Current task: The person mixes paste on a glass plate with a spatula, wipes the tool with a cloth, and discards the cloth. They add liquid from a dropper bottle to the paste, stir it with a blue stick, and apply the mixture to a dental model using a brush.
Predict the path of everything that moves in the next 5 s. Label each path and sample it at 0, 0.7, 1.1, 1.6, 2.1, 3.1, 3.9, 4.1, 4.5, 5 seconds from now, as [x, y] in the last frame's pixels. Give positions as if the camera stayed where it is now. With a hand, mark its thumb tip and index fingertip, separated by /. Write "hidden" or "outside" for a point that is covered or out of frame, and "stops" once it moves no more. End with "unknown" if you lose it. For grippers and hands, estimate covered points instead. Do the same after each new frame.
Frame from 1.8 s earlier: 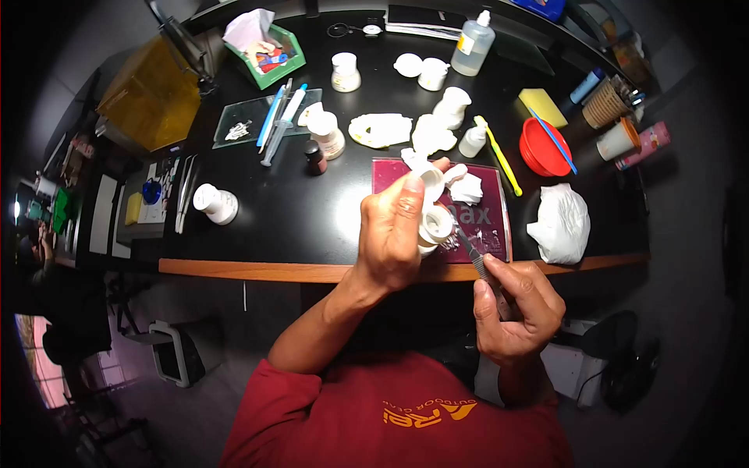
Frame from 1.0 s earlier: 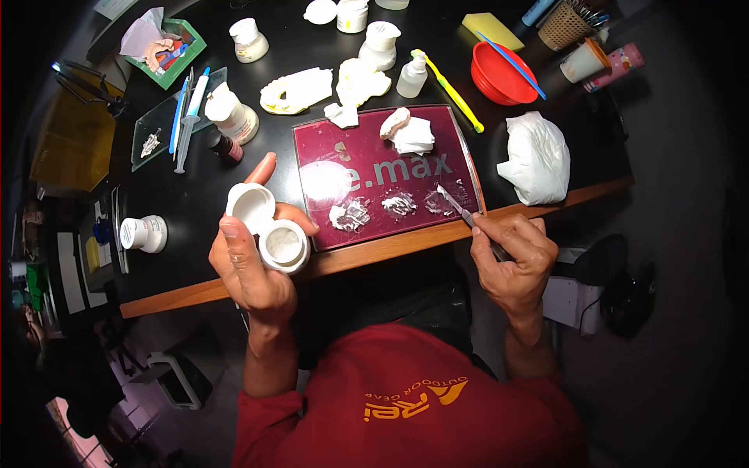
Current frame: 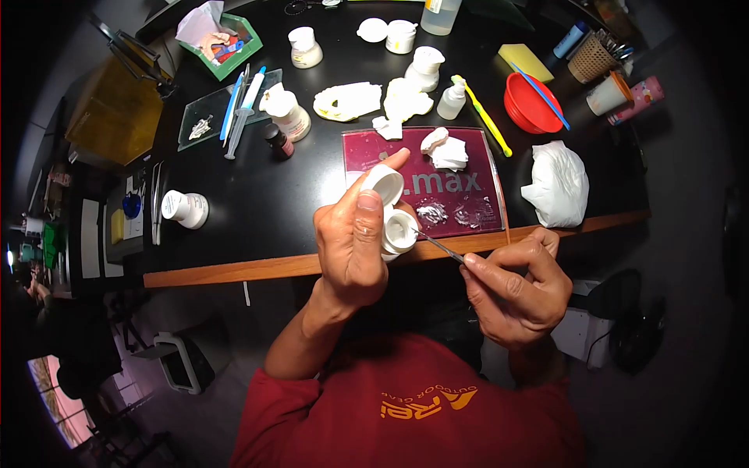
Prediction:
white flip-top powder jar: [398, 232] [378, 237] [334, 234] [256, 207] [273, 201] [266, 199] [295, 225] [301, 228] [320, 232] [333, 239]
metal spatula: [456, 257] [472, 261] [490, 251] [515, 242] [504, 223] [489, 245] [477, 251] [446, 251] [429, 255] [383, 258]
left hand: [369, 188]/[400, 154] [335, 217]/[379, 154] [262, 219]/[331, 148] [231, 184]/[246, 165] [260, 190]/[257, 168] [272, 196]/[253, 170] [249, 207]/[300, 189] [266, 219]/[310, 190] [300, 208]/[330, 210] [297, 224]/[343, 223]
right hand: [470, 277]/[468, 258] [477, 278]/[480, 265] [492, 266]/[495, 252] [515, 252]/[520, 233] [511, 234]/[511, 218] [495, 256]/[494, 236] [480, 264]/[481, 244] [457, 269]/[454, 249] [439, 269]/[434, 248] [418, 285]/[395, 262]

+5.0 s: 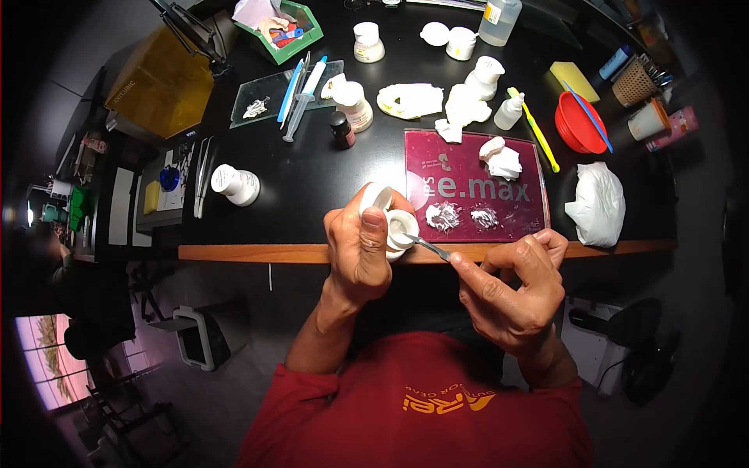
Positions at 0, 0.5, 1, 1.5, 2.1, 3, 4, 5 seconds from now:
white flip-top powder jar: [398, 229] [378, 230] [335, 199] [340, 178] stops
metal spatula: [442, 254] [524, 244] [566, 243] [554, 237] [550, 203] [590, 205] [604, 199] [604, 199]
small folded white tissue: [504, 163] [504, 163] [504, 163] [504, 163] [504, 163] [504, 163] [501, 164] [522, 217]
small dental model: [491, 149] [491, 149] [491, 149] [491, 149] [491, 149] [498, 145] [498, 146] [471, 155]
left hand: [372, 210]/[403, 217] [403, 221]/[384, 194] [342, 205]/[337, 163] [356, 185]/[333, 151] [492, 186]/[502, 170] [496, 179]/[505, 159] [490, 153]/[479, 147] [460, 164]/[453, 156]
right hand: [469, 284]/[456, 259] [529, 260]/[529, 240] [564, 256]/[572, 238] [559, 248]/[564, 234] [553, 208]/[555, 192] [597, 227]/[599, 211] [512, 169]/[514, 164] [542, 235]/[530, 211]

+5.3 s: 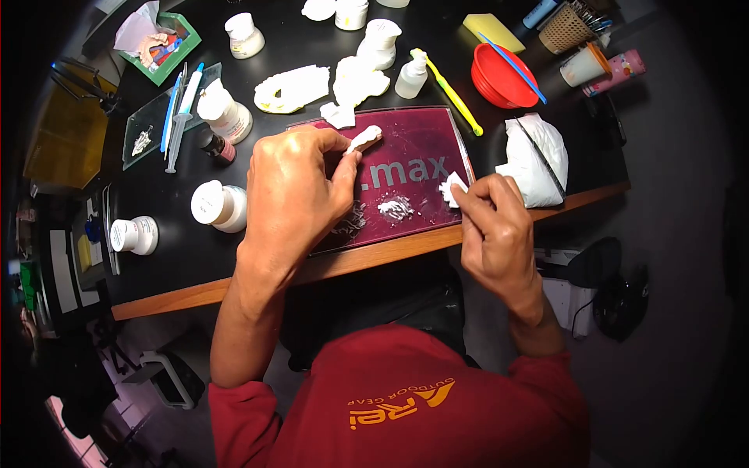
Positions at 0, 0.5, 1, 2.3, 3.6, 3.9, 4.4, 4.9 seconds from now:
small folded white tissue: [452, 190] [426, 208] [449, 204] [433, 210] [303, 284] [156, 361] hidden hidden
left hand: [351, 155]/[341, 150] [352, 154]/[344, 144] [354, 153]/[345, 150] [364, 159]/[350, 148] [280, 305]/[272, 299] [155, 369]/[152, 364] [154, 407]/[160, 405] [129, 264]/[89, 243]
right hand: [469, 211]/[454, 187] [453, 227]/[431, 205] [464, 222]/[453, 202] [449, 229]/[436, 216] [333, 317]/[301, 296] [299, 366]/[283, 369] [326, 356]/[308, 358] [495, 265]/[483, 249]

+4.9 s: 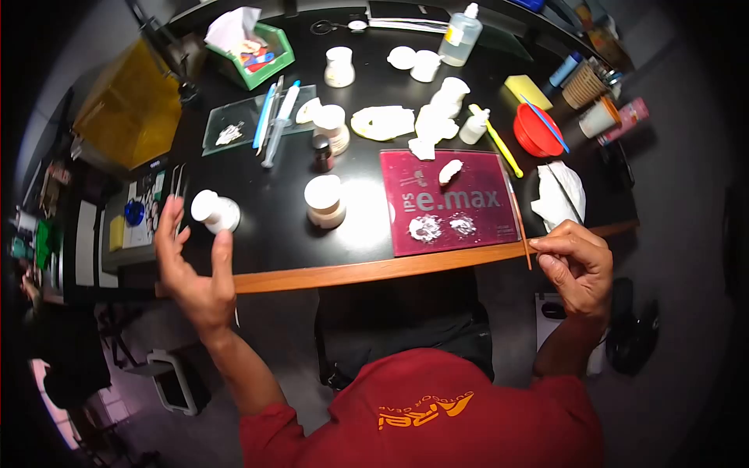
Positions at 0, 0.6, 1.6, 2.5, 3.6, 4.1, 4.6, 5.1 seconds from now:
white flip-top powder jar: [215, 211] [209, 225] [202, 242] [215, 271] [428, 298] [454, 290] [463, 274] [474, 275]
blue plastic mixing stick: [547, 123] [547, 123] [568, 147] [587, 214] [520, 296] [497, 280] [515, 263] [519, 269]
left hand: [215, 232]/[174, 199] [209, 218]/[190, 190] [193, 237]/[184, 201] [203, 278]/[188, 228] [429, 292]/[425, 266] [467, 280]/[449, 261] [468, 259]/[460, 244] [487, 259]/[469, 241]
right hand: [542, 258]/[535, 244] [585, 180]/[584, 176] [579, 153]/[588, 162] [593, 244]/[590, 238] [542, 315]/[547, 292] [506, 272]/[499, 272] [545, 243]/[532, 247] [520, 264]/[520, 258]

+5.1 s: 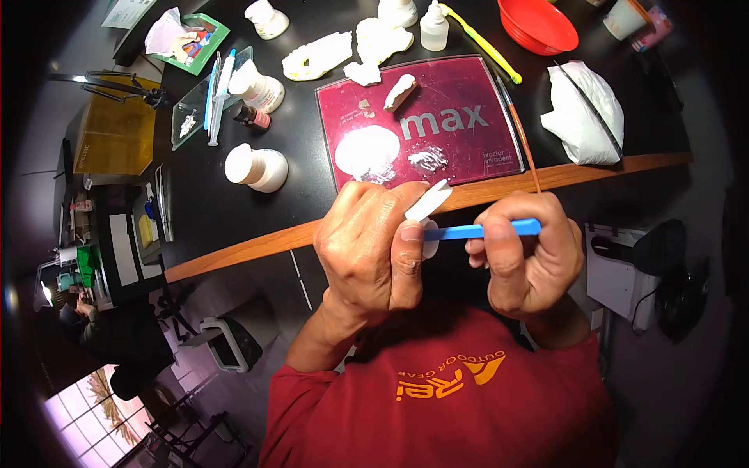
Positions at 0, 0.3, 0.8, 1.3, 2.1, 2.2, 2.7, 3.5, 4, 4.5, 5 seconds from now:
white flip-top powder jar: [426, 234] [416, 230] [409, 224] [373, 232] [342, 240] [344, 240] [403, 244] [395, 230] [307, 236] [273, 2] [326, 13]
blue plastic mixing stick: [480, 232] [480, 212] [495, 197] [542, 163] [522, 205] [525, 203] [485, 247] [528, 186] [533, 192] [545, 201] [535, 202]
left hand: [419, 219]/[416, 186] [400, 210]/[412, 182] [381, 204]/[396, 177] [337, 212]/[359, 187] [316, 252]/[332, 169] [351, 257]/[332, 166] [412, 230]/[400, 171] [416, 221]/[375, 158] [354, 226]/[322, 196] outside [322, 18]/outside
right hand: [484, 222]/[490, 210] [520, 178]/[506, 185] [556, 162]/[535, 169] [593, 167]/[577, 165] [537, 245]/[545, 228] [543, 244]/[549, 229] [512, 241]/[516, 234] [598, 172]/[577, 177] [564, 232]/[565, 214] [569, 240]/[573, 222] [554, 238]/[559, 224]

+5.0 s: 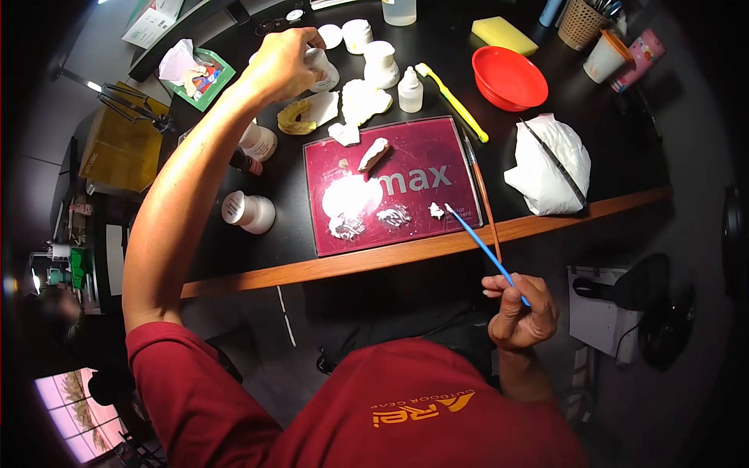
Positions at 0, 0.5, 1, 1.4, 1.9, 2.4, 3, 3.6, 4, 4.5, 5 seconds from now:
blue plastic mixing stick: [489, 254] [483, 254] [476, 254] [477, 256] [478, 258] [478, 259] [467, 261] [472, 256] [471, 260] [480, 256] [479, 247]
small translucent dropper bottle: [410, 91] [410, 90] [397, 53] [402, 242] [410, 231] [408, 232] [384, 240] [392, 236] [396, 235] [403, 233] [380, 234]
left hand: [315, 75]/[315, 47] [408, 103]/[388, 74] [402, 72]/[378, 36] [396, 259]/[401, 225] [403, 243]/[411, 212] [403, 244]/[406, 211] [386, 255]/[380, 222] [391, 252]/[388, 218] [395, 248]/[394, 217] [404, 245]/[405, 215] [381, 251]/[372, 213]
right hand: [506, 286]/[511, 273] [496, 287]/[502, 275] [487, 285]/[496, 275] [488, 286]/[498, 277] [495, 285]/[498, 277] [491, 287]/[498, 278] [477, 295]/[484, 285] [479, 289]/[488, 277] [480, 292]/[486, 281] [496, 288]/[498, 280] [494, 276]/[500, 265]

